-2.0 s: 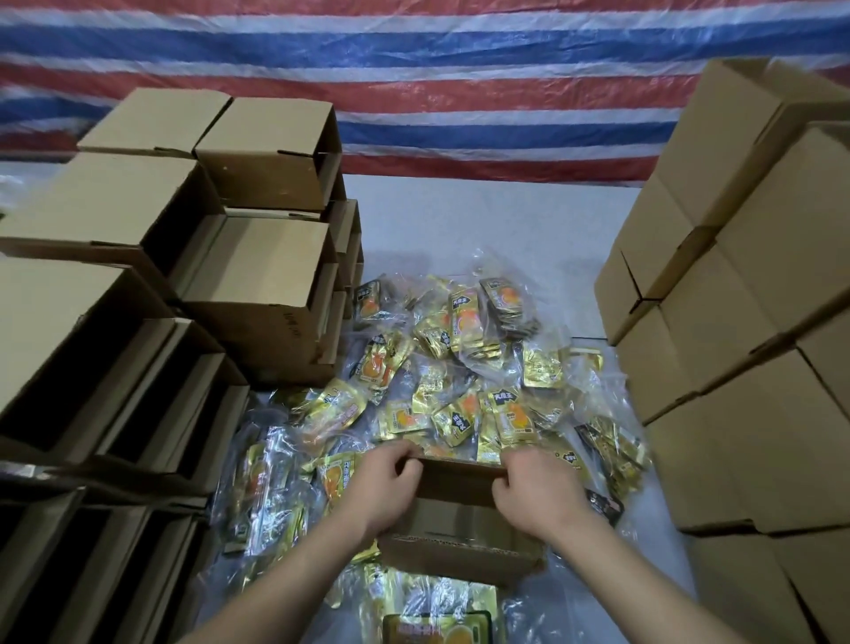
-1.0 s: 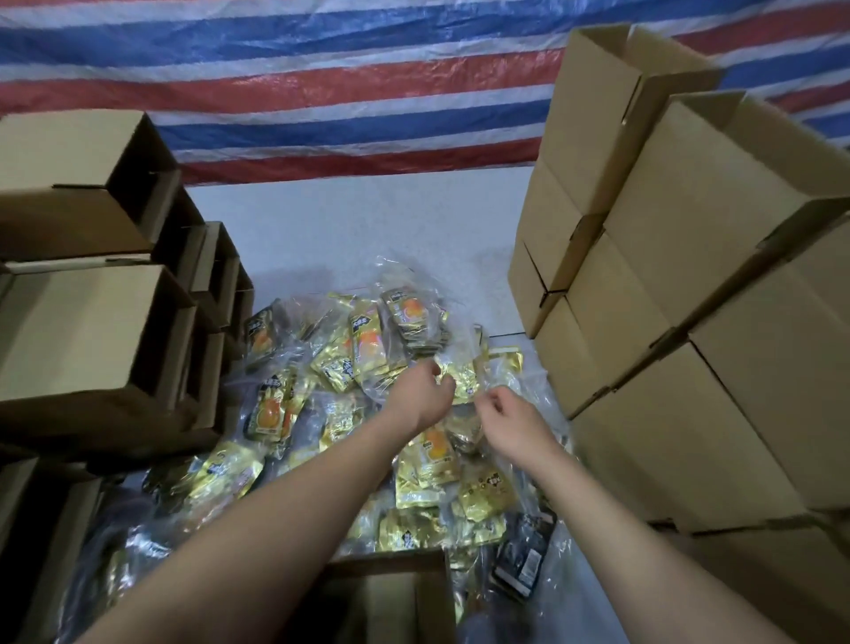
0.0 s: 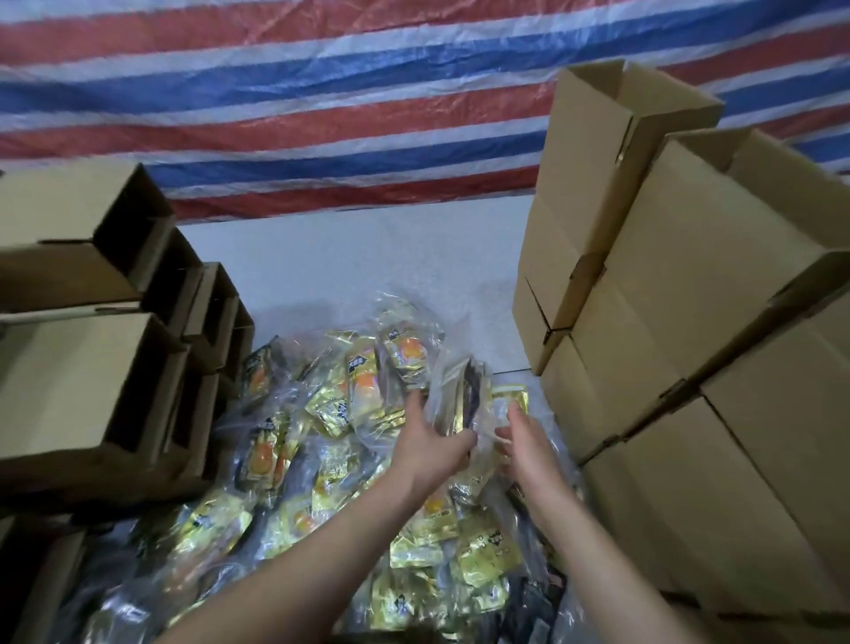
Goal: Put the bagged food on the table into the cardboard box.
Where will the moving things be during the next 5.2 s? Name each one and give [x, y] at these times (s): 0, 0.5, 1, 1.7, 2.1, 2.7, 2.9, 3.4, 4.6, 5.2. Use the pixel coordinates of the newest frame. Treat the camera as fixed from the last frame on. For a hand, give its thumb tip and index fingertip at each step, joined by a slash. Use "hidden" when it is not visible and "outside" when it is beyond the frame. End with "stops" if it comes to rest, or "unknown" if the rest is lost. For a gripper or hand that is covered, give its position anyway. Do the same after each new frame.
clear bag of gold snack packets: [464, 409] [354, 398] [277, 526] outside outside outside outside outside outside outside
left hand: [471, 435]/[440, 394] [378, 467]/[376, 413] [195, 627]/[270, 484] [267, 638]/[286, 600] [266, 630]/outside [264, 628]/[282, 639] [266, 626]/[282, 642] [267, 640]/outside [274, 575]/[289, 601] [504, 417]/[500, 407]
right hand: [508, 398]/[499, 410] [358, 382]/[316, 388] [243, 525]/[231, 488] outside/[312, 639] outside outside outside outside [364, 602]/outside [539, 441]/[527, 450]

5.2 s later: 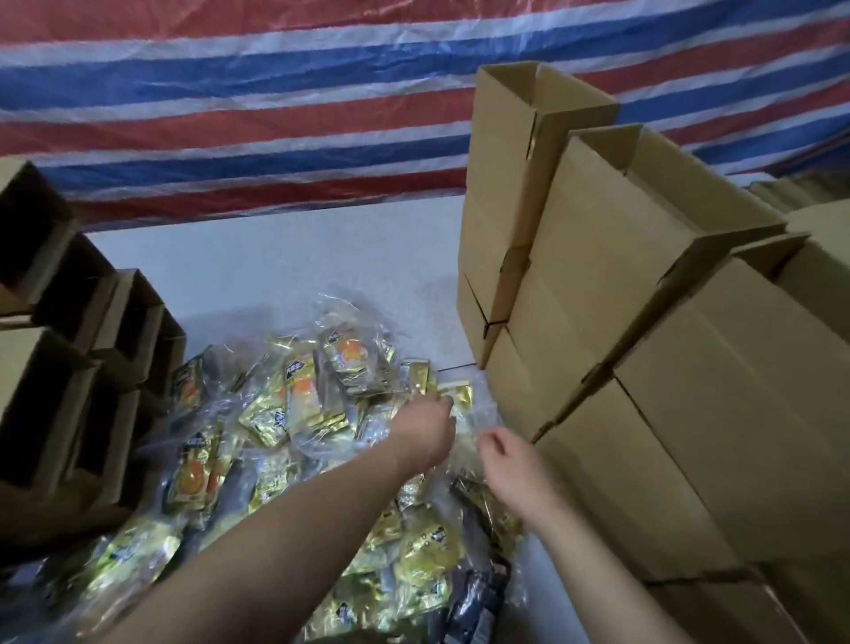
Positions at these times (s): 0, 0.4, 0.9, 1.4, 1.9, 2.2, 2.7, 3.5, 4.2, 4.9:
clear bag of gold snack packets: [457, 402] [449, 395] [428, 459] [395, 334] [301, 399] [320, 494] outside outside outside outside
left hand: [449, 414]/[446, 405] [469, 409]/[489, 389] [451, 397]/[464, 396] [385, 378]/[375, 373] [287, 513]/[289, 404] [178, 620]/[200, 508] outside outside outside outside
right hand: [479, 434]/[469, 444] [493, 436]/[486, 451] [493, 421]/[491, 441] [426, 370]/[444, 352] [214, 442]/[240, 421] [280, 453]/[243, 459] outside outside outside outside

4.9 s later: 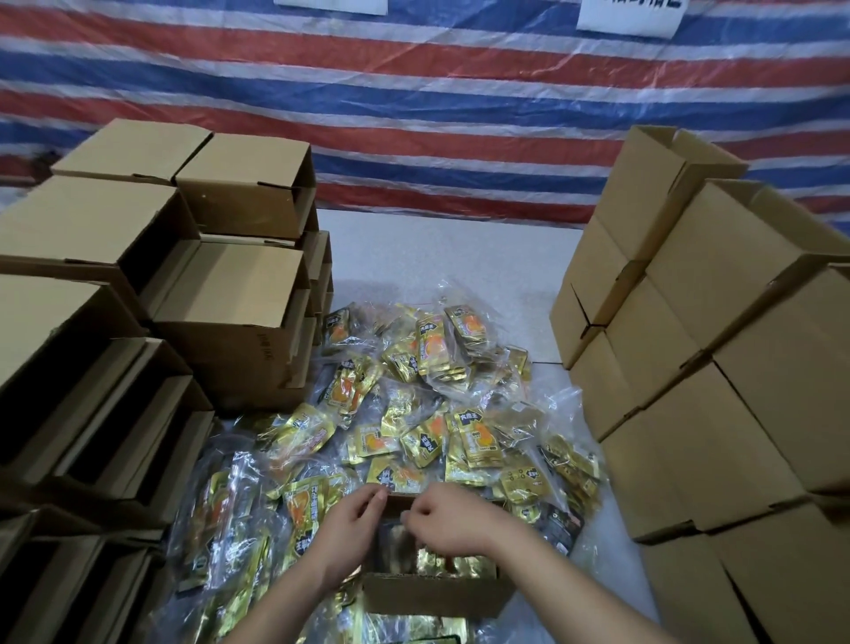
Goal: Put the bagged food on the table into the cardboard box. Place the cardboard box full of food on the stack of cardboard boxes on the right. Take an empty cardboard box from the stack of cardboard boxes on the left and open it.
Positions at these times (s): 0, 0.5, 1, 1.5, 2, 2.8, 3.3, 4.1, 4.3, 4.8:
small open cardboard box: [436, 560] [443, 556] [519, 407] [559, 326] [553, 313] [552, 313] [553, 303] [548, 315] stops
small open cardboard box: [46, 359] [46, 359] [46, 359] [46, 359] [46, 359] [46, 359] [46, 359] [46, 359] [46, 359] outside
left hand: [384, 493]/[397, 503] [392, 486]/[405, 492] [458, 330]/[482, 353] [525, 378]/[520, 358] [522, 390]/[520, 368] [503, 390]/[502, 366] [481, 413]/[479, 391] [300, 252]/[293, 241] [181, 217]/[158, 202] [29, 359]/outside
right hand: [404, 511]/[421, 539] [468, 503]/[458, 496] [562, 393]/[562, 393] [595, 334]/[597, 326] [580, 322]/[581, 310] [530, 328]/[535, 332] [546, 341]/[550, 332] [339, 260]/[346, 235] [237, 242]/[248, 205] [122, 287]/[119, 235]

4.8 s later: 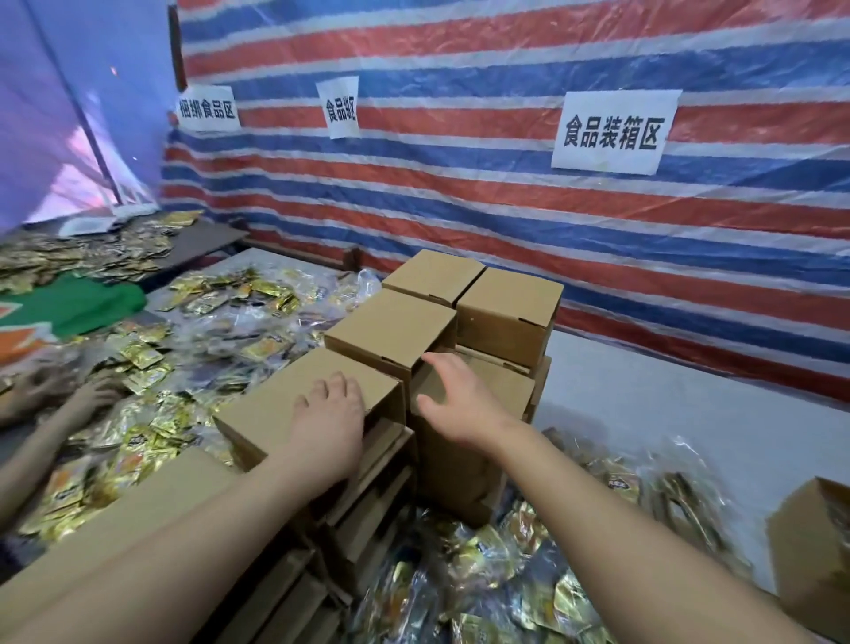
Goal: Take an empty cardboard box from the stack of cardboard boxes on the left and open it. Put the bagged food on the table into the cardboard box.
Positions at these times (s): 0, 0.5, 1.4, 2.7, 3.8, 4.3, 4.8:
small open cardboard box: [308, 412] [509, 459] outside outside outside outside outside
clear bag of gold snack packets: outside outside outside [758, 637] [794, 617] outside outside
left hand: [349, 429]/[343, 374] [507, 384]/[505, 384] outside outside/[745, 617] [813, 581]/[778, 577] outside/[615, 638] outside
right hand: [417, 393]/[423, 350] [553, 387]/[546, 392] outside outside [798, 544]/[729, 525] outside/[734, 618] outside

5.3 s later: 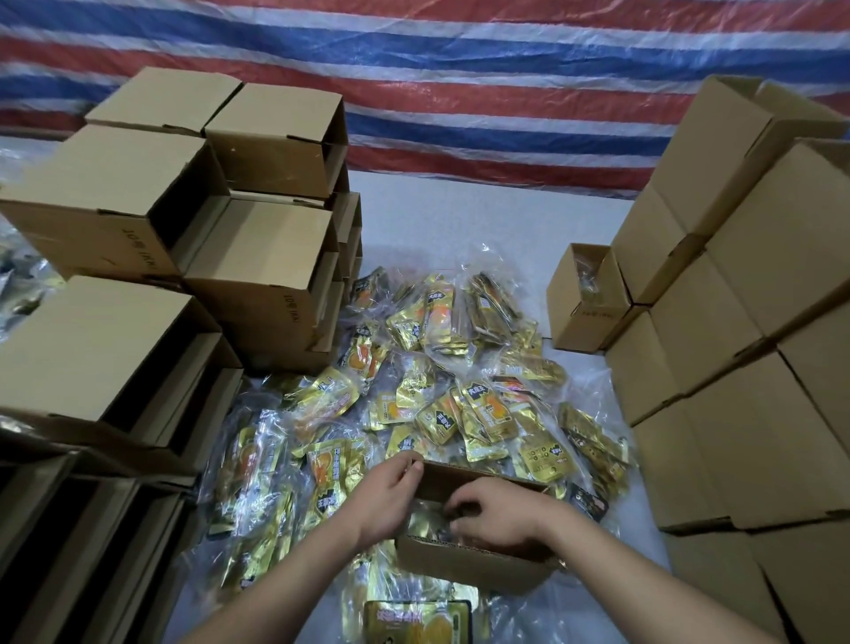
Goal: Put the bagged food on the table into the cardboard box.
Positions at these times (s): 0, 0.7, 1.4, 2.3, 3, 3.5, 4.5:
small open cardboard box: [475, 531] [486, 515] [486, 515] [486, 515] [486, 515] [486, 515] [469, 531]
clear bag of gold snack packets: [445, 526] [469, 520] [469, 520] [469, 520] [469, 520] [469, 520] hidden
clear bag of gold snack packets: [594, 442] [594, 442] [595, 461] [605, 331] [542, 349] [549, 356] [436, 511]
left hand: [421, 460]/[432, 470] [442, 442]/[443, 441] [593, 446]/[606, 417] [627, 352]/[595, 321] [488, 309]/[495, 336] [510, 318]/[497, 314] [415, 459]/[423, 475]
right hand: [446, 526]/[443, 520] [494, 450]/[487, 467] [647, 414]/[635, 408] [649, 348]/[633, 349] [619, 313]/[554, 299] [616, 311]/[548, 293] [431, 547]/[420, 503]

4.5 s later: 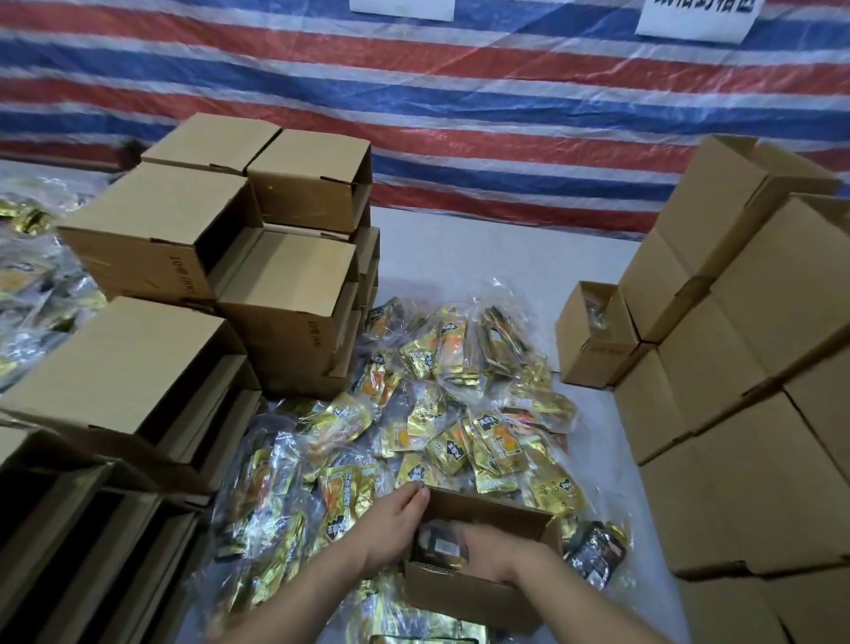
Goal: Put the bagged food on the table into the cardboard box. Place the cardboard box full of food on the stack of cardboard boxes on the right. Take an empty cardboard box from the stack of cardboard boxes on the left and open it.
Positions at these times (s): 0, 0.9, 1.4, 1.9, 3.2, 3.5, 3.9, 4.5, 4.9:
small open cardboard box: [481, 562] [479, 562] [495, 549] [624, 431] [610, 398] [617, 403] stops
clear bag of gold snack packets: [444, 544] [616, 403] stops
small open cardboard box: [162, 228] [162, 228] [162, 228] [162, 228] [162, 228] [162, 228] [162, 228] [176, 236] [219, 238]
left hand: [428, 486]/[435, 504] [429, 490]/[438, 505] [450, 460]/[459, 470] [637, 425]/[589, 422] [619, 382]/[611, 399] [569, 367]/[573, 387] [458, 327]/[458, 349] [224, 235]/[192, 187] [187, 202]/[191, 194]
right hand: [441, 579]/[430, 533] [476, 479]/[472, 479] [513, 505]/[506, 509] [667, 434]/[665, 435] [643, 399]/[655, 382] [601, 399]/[596, 388] [483, 350]/[477, 342] [370, 289]/[379, 272] [378, 268]/[386, 248]

